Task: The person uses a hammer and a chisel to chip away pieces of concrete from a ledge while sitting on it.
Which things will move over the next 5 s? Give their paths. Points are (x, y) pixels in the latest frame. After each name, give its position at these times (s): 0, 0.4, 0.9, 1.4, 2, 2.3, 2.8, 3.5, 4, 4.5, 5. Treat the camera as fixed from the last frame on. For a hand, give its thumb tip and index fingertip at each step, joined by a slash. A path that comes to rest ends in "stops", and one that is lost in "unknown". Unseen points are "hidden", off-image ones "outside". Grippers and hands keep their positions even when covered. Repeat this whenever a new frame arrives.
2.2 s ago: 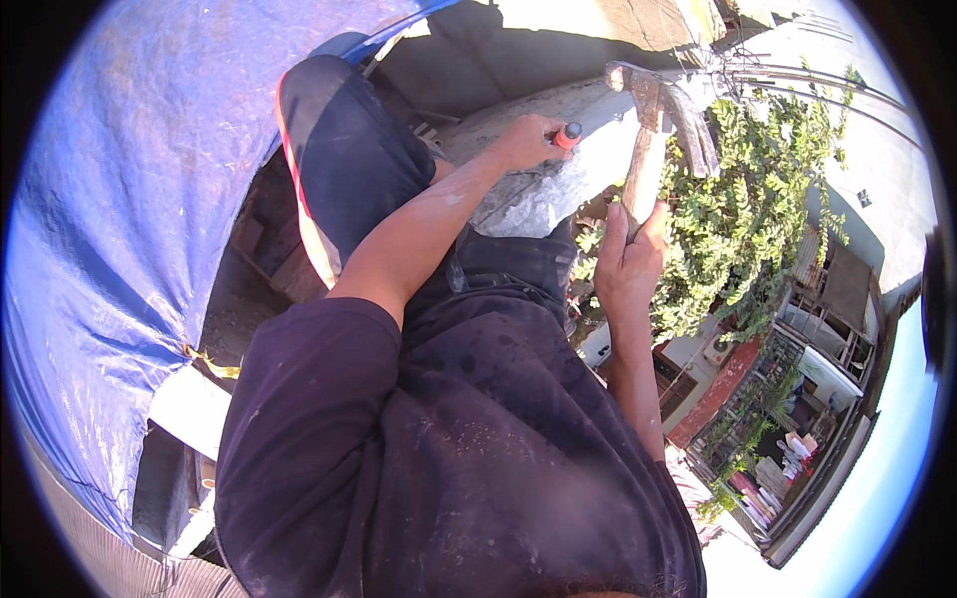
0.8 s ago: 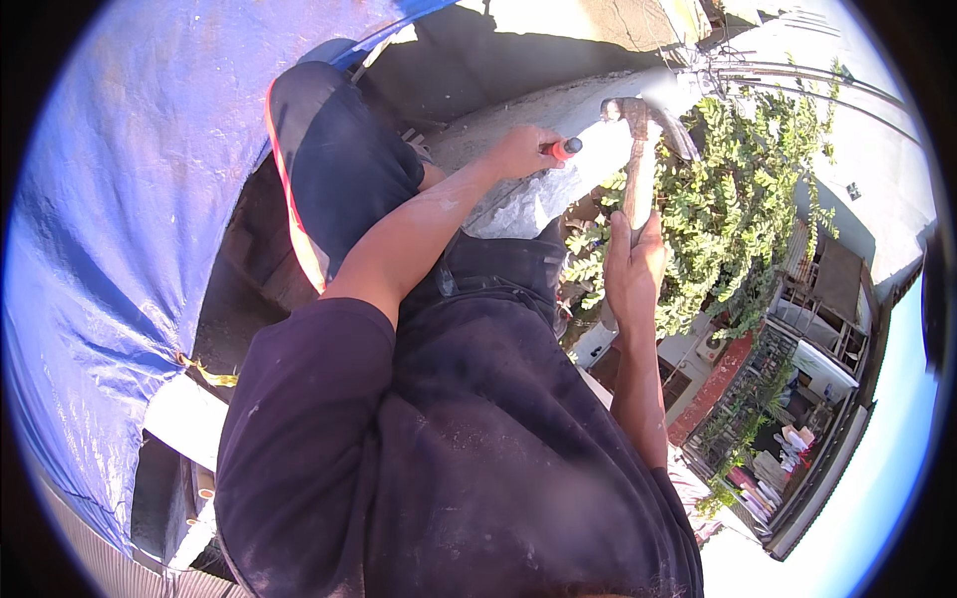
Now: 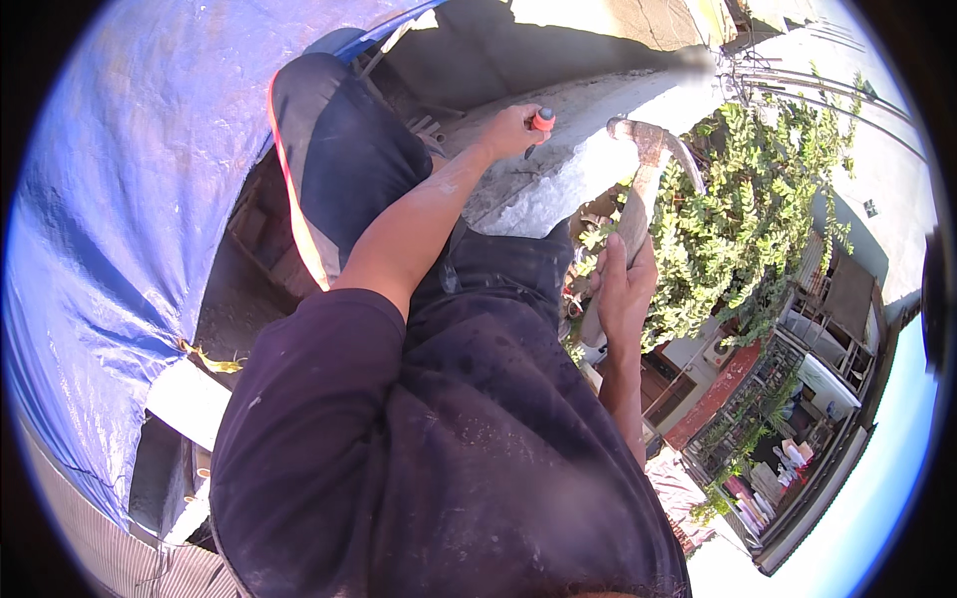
claw hammer with wooden handle: (641, 199) (630, 175) (600, 169) (644, 157) (736, 104) (572, 157) (578, 161) (604, 149) (613, 163) (638, 142) (597, 182)
chisel with orange-red grip: (538, 127) (539, 137) (547, 146) (544, 143) (525, 134) (540, 142) (544, 143) (534, 141) (545, 149) (543, 152) (535, 145)
left hand: (545, 135)/(550, 124) (543, 148)/(548, 138) (551, 161)/(554, 146) (550, 159)/(553, 144) (539, 143)/(536, 131) (550, 158)/(548, 143) (550, 162)/(549, 145) (546, 153)/(546, 138) (548, 160)/(549, 143) (545, 163)/(545, 147) (540, 158)/(537, 147)
right hand: (614, 235)/(613, 232) (606, 215)/(603, 220) (590, 206)/(608, 208) (599, 202)/(618, 203) (683, 136)/(683, 138) (576, 188)/(598, 190) (581, 194)/(600, 197) (596, 191)/(606, 198) (599, 201)/(612, 207) (613, 186)/(628, 193) (582, 219)/(594, 225)

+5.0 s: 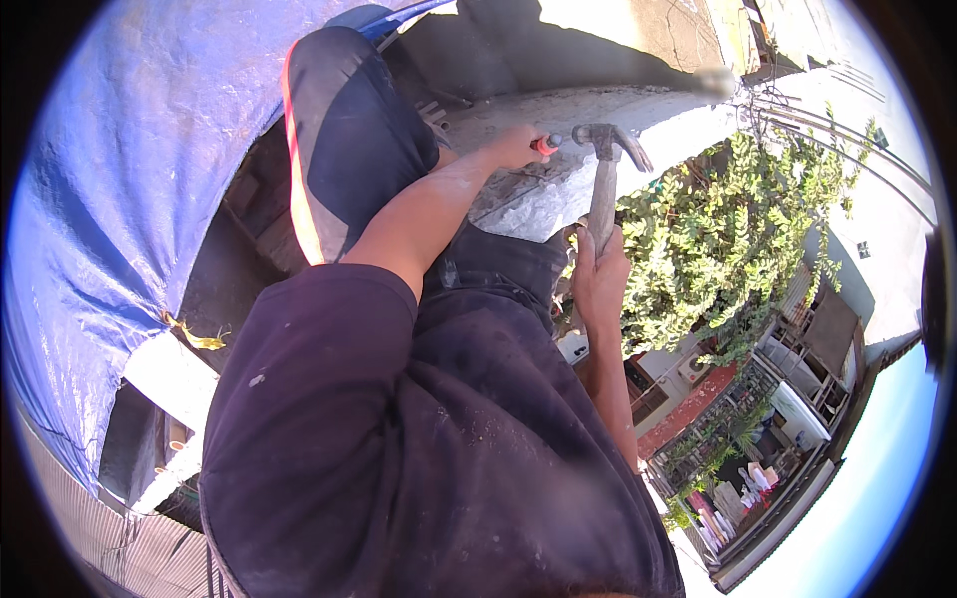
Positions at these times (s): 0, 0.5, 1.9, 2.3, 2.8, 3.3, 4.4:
claw hammer with wooden handle: (604, 194) (623, 171) (623, 140) (591, 162) (587, 155) (629, 152) (638, 83)
chisel with orange-red grip: (543, 147) (540, 140) (532, 142) (537, 147) (531, 145) (541, 136) (521, 128)
left hand: (546, 160)/(545, 149) (545, 154)/(547, 141) (540, 155)/(539, 141) (536, 156)/(535, 143) (535, 164)/(536, 151) (548, 146)/(551, 137) (539, 137)/(532, 126)
right hand: (585, 230)/(595, 237) (599, 212)/(600, 215) (607, 184)/(620, 189) (581, 198)/(597, 204) (581, 196)/(598, 202) (606, 193)/(606, 206) (612, 137)/(614, 145)

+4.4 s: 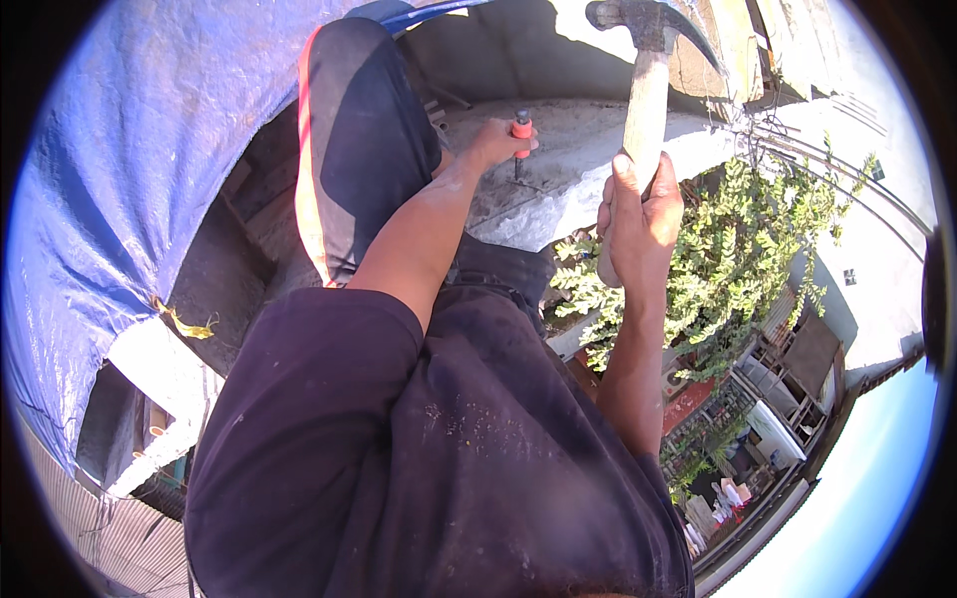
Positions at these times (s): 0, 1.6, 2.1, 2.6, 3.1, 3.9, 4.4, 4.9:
claw hammer with wooden handle: (646, 108) (603, 135) (564, 159) (570, 165) (573, 180) (564, 175) (609, 200) (605, 195)
chisel with orange-red grip: (520, 136) (512, 138) (524, 149) (519, 149) (527, 163) (513, 154) (520, 141) (511, 139)
left hand: (538, 146)/(531, 135) (529, 146)/(526, 137) (534, 165)/(534, 151) (532, 164)/(531, 150) (533, 170)/(532, 157) (522, 168)/(523, 154) (526, 147)/(522, 138) (516, 150)/(508, 138)
right hand: (615, 159)/(616, 166) (586, 182)/(596, 186) (564, 196)/(582, 193) (570, 200)/(586, 204) (571, 210)/(588, 213) (566, 221)/(584, 224) (590, 237)/(588, 243) (582, 240)/(580, 250)

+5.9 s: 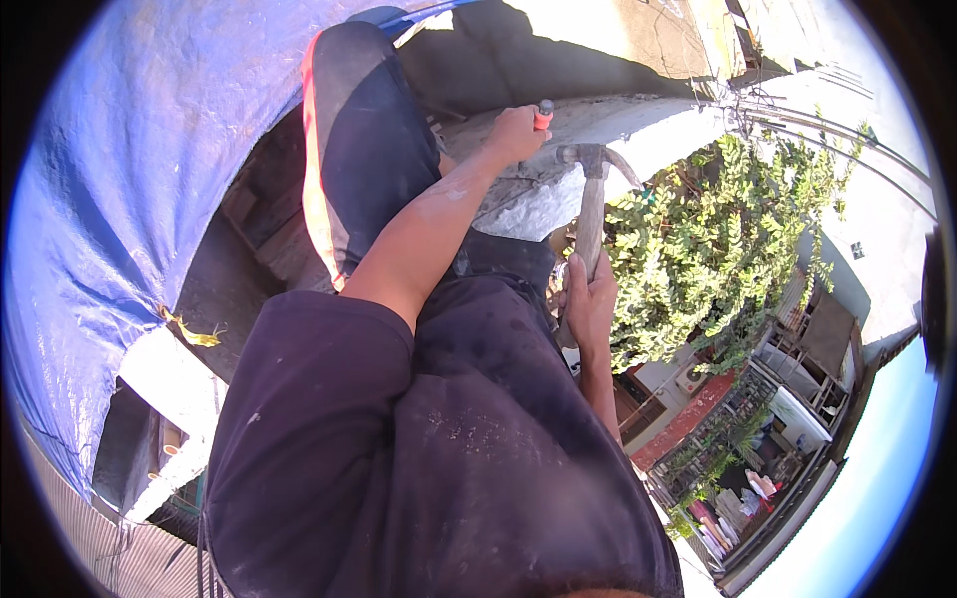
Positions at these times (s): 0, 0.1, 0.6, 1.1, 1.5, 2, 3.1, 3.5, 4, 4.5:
claw hammer with wooden handle: (592, 212) (596, 209) (537, 146) (550, 171) (534, 159) (524, 145) (522, 190) (554, 210) (594, 227) (599, 204)
chisel with orange-red grip: (540, 121) (537, 87) (482, 18) (462, 14) hidden hidden hidden hidden (463, 14) (473, 41)
left hand: (547, 130)/(535, 120) (548, 97)/(534, 86) (492, 17)/(492, 22) (461, 2)/(464, 6) outside outside outside outside (470, 3)/(469, 3) (488, 32)/(485, 24)
right hand: (574, 253)/(574, 261) (579, 250)/(581, 257) (557, 180)/(570, 171) (565, 170)/(573, 158) (555, 172)/(564, 162) (548, 163)/(554, 149) (532, 197)/(546, 203) (563, 223)/(573, 237) (586, 243)/(590, 255) (584, 225)/(592, 233)

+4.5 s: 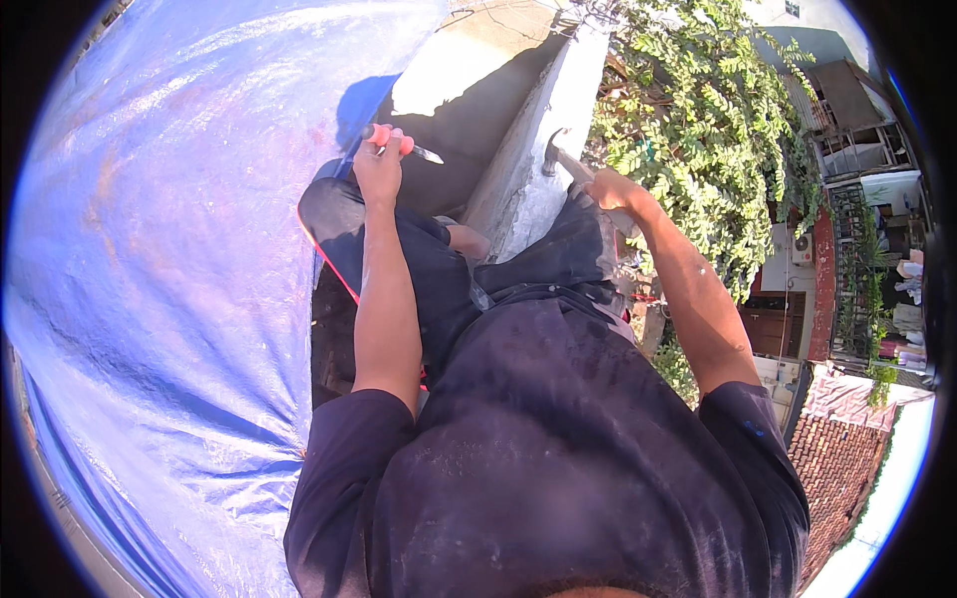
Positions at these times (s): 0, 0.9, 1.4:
claw hammer with wooden handle: (577, 169) (582, 183) (592, 195)
chisel with orange-red grip: (395, 142) (461, 141) (495, 161)
left hand: (396, 129)/(392, 126) (465, 138)/(462, 126) (501, 160)/(500, 153)
right hand: (580, 192)/(594, 194) (586, 208)/(590, 210) (597, 224)/(599, 219)

